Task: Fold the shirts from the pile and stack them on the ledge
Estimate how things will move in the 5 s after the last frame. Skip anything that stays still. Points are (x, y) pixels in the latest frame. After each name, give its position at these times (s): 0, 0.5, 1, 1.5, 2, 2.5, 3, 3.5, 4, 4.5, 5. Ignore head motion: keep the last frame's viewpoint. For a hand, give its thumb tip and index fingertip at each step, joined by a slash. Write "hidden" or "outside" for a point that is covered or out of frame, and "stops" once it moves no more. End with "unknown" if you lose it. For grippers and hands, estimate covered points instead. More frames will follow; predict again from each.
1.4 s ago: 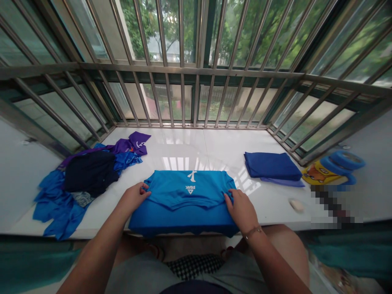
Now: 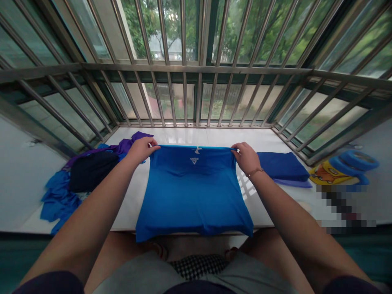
bright blue T-shirt with white print: (194, 191) (195, 203) (195, 203) (194, 204) (194, 203) (194, 203) (194, 203) (194, 203) (193, 203) (194, 203) (196, 194)
left hand: (160, 148)/(156, 149) (156, 209)/(155, 210) (140, 193)/(140, 194) (153, 202)/(148, 198) (151, 204)/(147, 200) (151, 205)/(147, 201) (151, 205)/(147, 201) (149, 206)/(146, 203) (149, 204)/(147, 203) (149, 181)/(146, 177) (161, 171)/(157, 169)
right hand: (233, 152)/(232, 150) (241, 210)/(233, 204) (252, 191)/(250, 189) (237, 189)/(239, 186) (237, 191)/(242, 185) (239, 189)/(240, 191) (235, 199)/(239, 196) (236, 200)/(239, 195) (238, 193)/(241, 189) (236, 179)/(233, 172) (236, 166)/(234, 166)

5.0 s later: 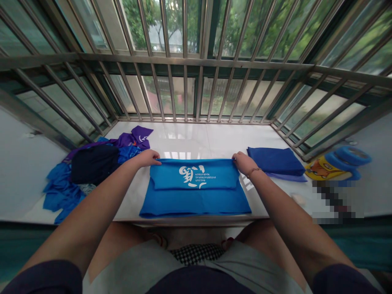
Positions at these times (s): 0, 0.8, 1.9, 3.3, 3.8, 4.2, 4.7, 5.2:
bright blue T-shirt with white print: (195, 187) (196, 183) (209, 184) (202, 182) (229, 161) (292, 130) (276, 159) (276, 159)
left hand: (161, 165)/(157, 163) (152, 196)/(153, 193) (156, 180)/(155, 172) (157, 181)/(158, 179) (157, 181)/(158, 180) (157, 181)/(158, 179) (157, 181)/(158, 179) (131, 172)/(128, 167)
right hand: (234, 161)/(232, 161) (245, 201)/(238, 194) (248, 183)/(253, 184) (181, 186)/(178, 183) (247, 143)/(247, 144) (294, 129)/(297, 125) (235, 176)/(238, 169) (225, 194)/(227, 184)

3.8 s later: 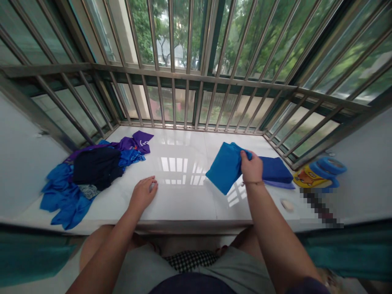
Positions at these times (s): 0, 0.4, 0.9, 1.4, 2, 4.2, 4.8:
bright blue T-shirt with white print: (225, 167) (280, 141) (266, 166) stops
navy T-shirt with patterned shoulders: (97, 168) (97, 168) (97, 168) (97, 168) (134, 180) (202, 255) (199, 191)
left hand: (156, 184)/(157, 183) (156, 184)/(157, 183) (156, 184)/(157, 183) (132, 175)/(129, 170) (172, 197)/(169, 201) (131, 277)/(135, 248) (183, 175)/(183, 168)
right hand: (242, 151)/(241, 152) (281, 141)/(284, 137) (230, 182)/(233, 175) (221, 199)/(223, 190) (212, 205)/(215, 191) (277, 259)/(266, 243) (215, 176)/(213, 171)

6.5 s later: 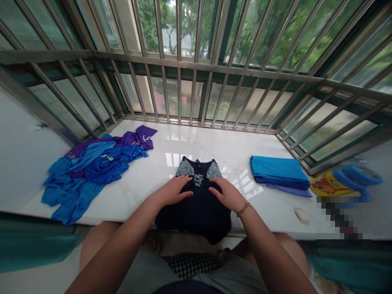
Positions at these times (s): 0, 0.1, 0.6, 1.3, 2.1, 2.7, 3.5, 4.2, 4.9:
left hand: (191, 190)/(193, 179) (183, 173)/(185, 170) (188, 164)/(183, 162) (167, 189)/(173, 188) (177, 177)/(175, 167) (179, 175)/(181, 170) (179, 175)/(180, 170) (179, 175)/(174, 172) (176, 172)/(176, 165)
right hand: (212, 186)/(210, 181) (221, 176)/(219, 176) (214, 169)/(216, 172) (233, 197)/(225, 193) (225, 196)/(228, 193) (229, 201)/(232, 199) (232, 168)/(230, 168) (217, 185)/(222, 176) (224, 182)/(226, 177)

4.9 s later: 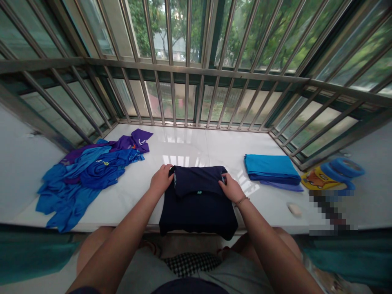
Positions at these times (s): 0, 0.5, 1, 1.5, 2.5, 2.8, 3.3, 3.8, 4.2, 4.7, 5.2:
navy T-shirt with patterned shoulders: (198, 200) (198, 200) (196, 195) (195, 200) (197, 206) (196, 206) (198, 202) (198, 205) (198, 205) (217, 191) (199, 190)
left hand: (172, 173)/(173, 167) (175, 163)/(172, 162) (176, 159)/(174, 158) (160, 203)/(167, 201) (166, 204)/(162, 196) (172, 182)/(170, 177) (174, 194)/(167, 185) (170, 221)/(171, 209) (170, 221)/(174, 213) (176, 185)/(179, 186) (180, 189)/(182, 187)
right hand: (220, 181)/(221, 176) (223, 173)/(224, 173) (220, 161)/(220, 159) (232, 213)/(221, 207) (236, 213)/(231, 200) (224, 181)/(224, 182) (223, 196)/(225, 193) (222, 220)/(221, 217) (223, 214)/(219, 203) (243, 193)/(250, 195) (195, 209)/(189, 195)

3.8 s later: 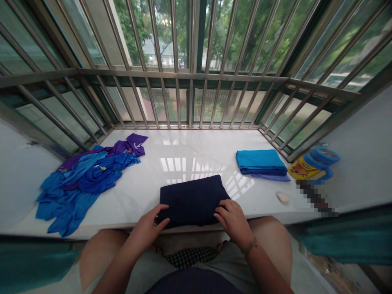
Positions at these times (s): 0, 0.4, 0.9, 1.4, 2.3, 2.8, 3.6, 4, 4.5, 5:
navy T-shirt with patterned shoulders: (192, 201) (192, 201) (211, 187) (193, 187) hidden hidden (256, 162) stops
royal blue T-shirt: (100, 175) (100, 175) (100, 175) (100, 175) (100, 175) (100, 175) (100, 175) (98, 172) (146, 186) (176, 233)
left hand: (167, 217)/(167, 207) (167, 218)/(171, 210) (171, 184)/(174, 185) (175, 187)/(177, 185) (169, 182)/(173, 183) (169, 182)/(173, 185) (170, 184)/(173, 188) (118, 176)/(117, 172) (163, 203)/(161, 207) (137, 203)/(140, 206)
right hand: (216, 212)/(214, 210) (217, 207)/(212, 198) (235, 186)/(241, 188) (190, 205)/(184, 192) unknown

